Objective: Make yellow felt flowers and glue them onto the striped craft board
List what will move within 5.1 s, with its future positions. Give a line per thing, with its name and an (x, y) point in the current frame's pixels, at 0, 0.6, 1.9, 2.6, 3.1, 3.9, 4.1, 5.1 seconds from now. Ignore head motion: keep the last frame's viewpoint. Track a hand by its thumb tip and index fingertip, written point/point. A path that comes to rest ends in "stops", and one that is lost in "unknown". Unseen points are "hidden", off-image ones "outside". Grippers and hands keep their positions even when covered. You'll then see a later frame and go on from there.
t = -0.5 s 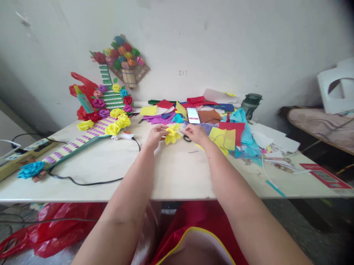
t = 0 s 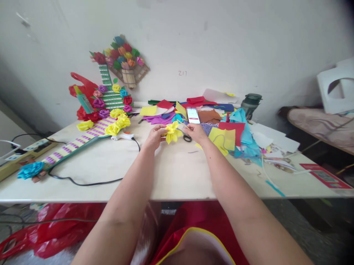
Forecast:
yellow felt flower: (173, 132) (175, 133) (181, 136) (177, 132) (174, 130) (176, 131) (176, 132) (175, 138)
thin wooden stick: (182, 128) (182, 131) (185, 123) (186, 122) (186, 127) (185, 120) (185, 123) (179, 128)
left hand: (168, 131)/(166, 128) (170, 132)/(168, 128) (174, 134)/(176, 135) (172, 132)/(170, 133) (169, 130)/(167, 130) (172, 135)/(167, 117) (171, 132)/(169, 119) (176, 135)/(176, 130)

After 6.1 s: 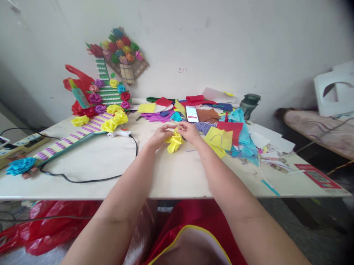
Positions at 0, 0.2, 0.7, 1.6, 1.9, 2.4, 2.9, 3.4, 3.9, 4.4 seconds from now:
left hand: (174, 135)/(175, 128) (174, 134)/(174, 128) (174, 133)/(173, 133) (174, 134)/(173, 136) (173, 133)/(172, 135) (172, 134)/(172, 135) (173, 136)/(174, 136) (174, 136)/(174, 137) (171, 136)/(174, 136) (171, 133)/(170, 135)
right hand: (177, 130)/(175, 126) (177, 130)/(176, 125) (177, 130)/(175, 124) (177, 130)/(176, 125) (181, 123)/(179, 127) (179, 128)/(177, 128) (178, 131)/(175, 131) stops

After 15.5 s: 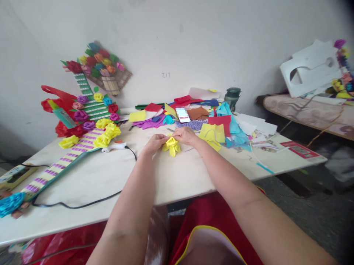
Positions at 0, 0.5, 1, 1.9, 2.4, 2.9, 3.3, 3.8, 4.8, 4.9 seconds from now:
right hand: (173, 137)/(171, 137) (175, 138)/(173, 137) (174, 137)/(173, 139) (174, 136)/(172, 138) (176, 135)/(174, 136) (178, 138)/(177, 135) (175, 139)/(181, 141) (175, 140)/(181, 141) (175, 137)/(170, 137) (176, 138)/(170, 137)

